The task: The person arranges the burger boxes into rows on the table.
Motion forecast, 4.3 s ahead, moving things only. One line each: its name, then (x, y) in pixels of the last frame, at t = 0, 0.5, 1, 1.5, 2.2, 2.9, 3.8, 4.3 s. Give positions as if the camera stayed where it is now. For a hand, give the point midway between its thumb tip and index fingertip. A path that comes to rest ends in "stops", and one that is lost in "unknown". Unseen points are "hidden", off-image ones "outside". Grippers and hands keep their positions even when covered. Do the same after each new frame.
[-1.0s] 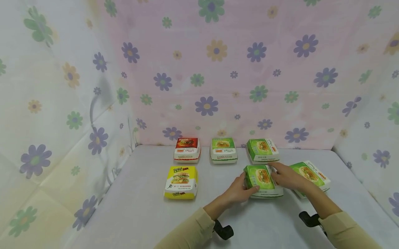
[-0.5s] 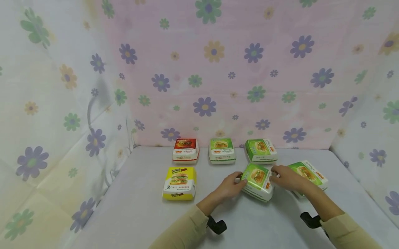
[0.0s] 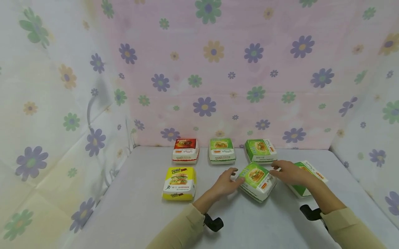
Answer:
green burger box: (257, 181) (257, 181) (257, 181) (256, 180) (256, 180) (239, 179) (224, 183) (224, 185)
left hand: (237, 174) (239, 175) (236, 169) (238, 174) (239, 174) (224, 174) (210, 179) (207, 174)
right hand: (266, 170) (261, 174) (264, 175) (262, 178) (260, 179) (243, 179) (230, 185) (234, 182)

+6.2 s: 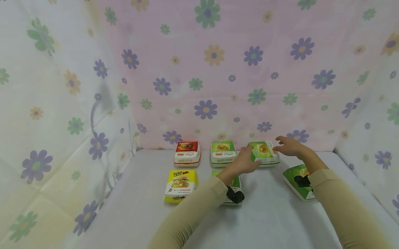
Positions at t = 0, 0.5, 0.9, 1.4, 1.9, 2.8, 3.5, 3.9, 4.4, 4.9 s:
right hand: (270, 144) (266, 141) (264, 143) (268, 148) (274, 151) (272, 159) (269, 164) (271, 162) (273, 161) (279, 158)

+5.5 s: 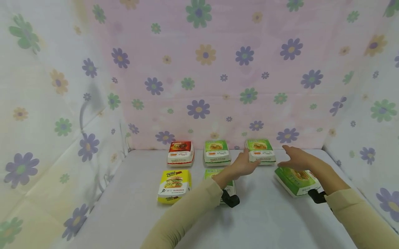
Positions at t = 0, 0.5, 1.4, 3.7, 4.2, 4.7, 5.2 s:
green burger box: (297, 178) (297, 178) (297, 178) (296, 183) (297, 182) (295, 181) (282, 181)
left hand: (251, 155) (262, 171) (281, 178) (271, 171) (277, 179) (278, 179) (265, 179)
right hand: (277, 156) (289, 160) (304, 171) unknown

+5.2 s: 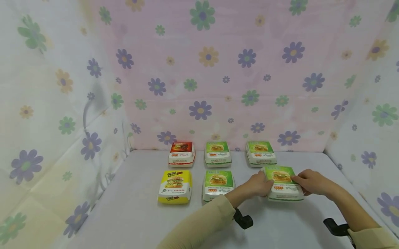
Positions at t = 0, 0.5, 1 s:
green burger box: (282, 183) (275, 187) (274, 189)
left hand: (266, 180) (259, 185) (257, 186)
right hand: (289, 181) (281, 185) (280, 188)

